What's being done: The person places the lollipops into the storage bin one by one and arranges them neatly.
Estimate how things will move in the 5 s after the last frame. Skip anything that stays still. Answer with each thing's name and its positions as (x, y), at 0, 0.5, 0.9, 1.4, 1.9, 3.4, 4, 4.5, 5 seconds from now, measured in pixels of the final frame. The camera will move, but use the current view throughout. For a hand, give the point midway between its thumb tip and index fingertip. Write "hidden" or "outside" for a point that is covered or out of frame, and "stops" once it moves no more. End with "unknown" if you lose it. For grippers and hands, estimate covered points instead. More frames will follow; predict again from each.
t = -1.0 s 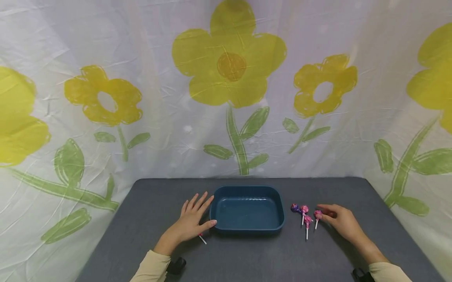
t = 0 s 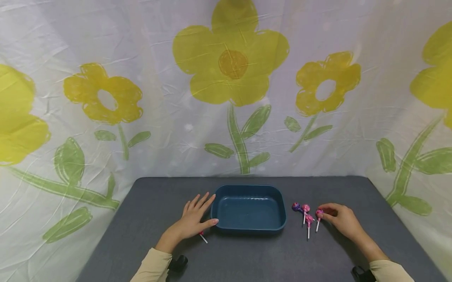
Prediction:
pink lollipop with white stick: (319, 217) (318, 212) (315, 208) (305, 203) (300, 199) (266, 196) (253, 197) (242, 198) (232, 202)
right hand: (313, 211) (312, 206) (308, 201) (299, 197) (294, 194) (260, 190) (247, 191) (236, 192) (227, 196)

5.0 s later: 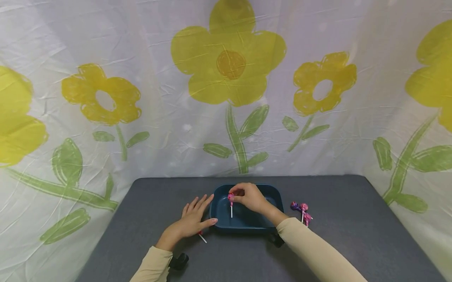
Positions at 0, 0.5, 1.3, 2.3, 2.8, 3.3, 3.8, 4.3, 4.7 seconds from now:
pink lollipop with white stick: (231, 201) (225, 204) (221, 209) stops
right hand: (226, 196) (220, 198) (216, 202) (215, 203) (215, 202) (217, 201) (223, 197) (236, 196) (250, 195)

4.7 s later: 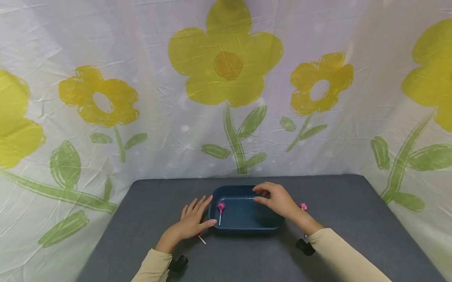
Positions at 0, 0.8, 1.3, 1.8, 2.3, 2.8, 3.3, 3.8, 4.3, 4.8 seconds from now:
light pink lollipop with white stick: (303, 208) (303, 208) (303, 208) (303, 208) (302, 211) (302, 211) (302, 210) (302, 205) (296, 201) (289, 197)
right hand: (249, 195) (276, 192) (289, 195) (296, 200) (296, 203) (296, 204) (297, 203) (297, 198) (291, 194) (284, 190)

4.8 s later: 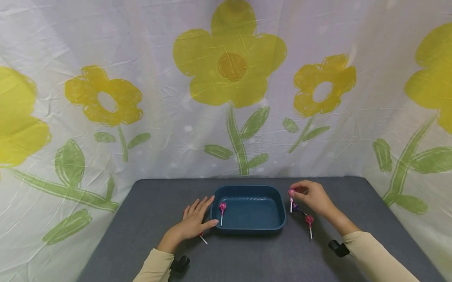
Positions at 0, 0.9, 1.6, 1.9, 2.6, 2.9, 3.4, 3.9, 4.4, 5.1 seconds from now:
light pink lollipop with white stick: (292, 197) (278, 196) (266, 196) (261, 198) (248, 201) (245, 201) (238, 204) (233, 207) (231, 209) (230, 210)
right hand: (286, 191) (272, 190) (259, 191) (253, 192) (242, 194) (238, 195) (231, 197) (227, 200) (225, 203) (224, 204)

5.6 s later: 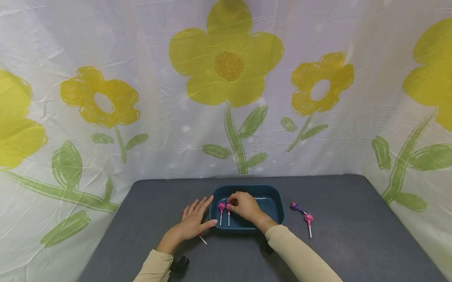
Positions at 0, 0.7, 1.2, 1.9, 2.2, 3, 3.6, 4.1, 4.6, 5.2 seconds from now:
right hand: (223, 205) (223, 204) (224, 204) (232, 198) (237, 196) (251, 195) (263, 192) (273, 192) (284, 195) (295, 201)

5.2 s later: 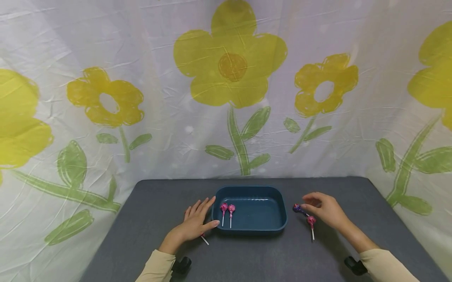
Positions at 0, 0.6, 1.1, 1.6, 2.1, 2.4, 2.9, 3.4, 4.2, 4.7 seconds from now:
pink lollipop with white stick: (311, 224) (311, 224) (311, 224) (312, 224) (312, 225) (312, 225) (313, 224) (311, 219) (301, 208) (296, 202)
right hand: (298, 202) (303, 210) (304, 215) (304, 218) (303, 218) (304, 218) (304, 217) (303, 212) (294, 202) (288, 196)

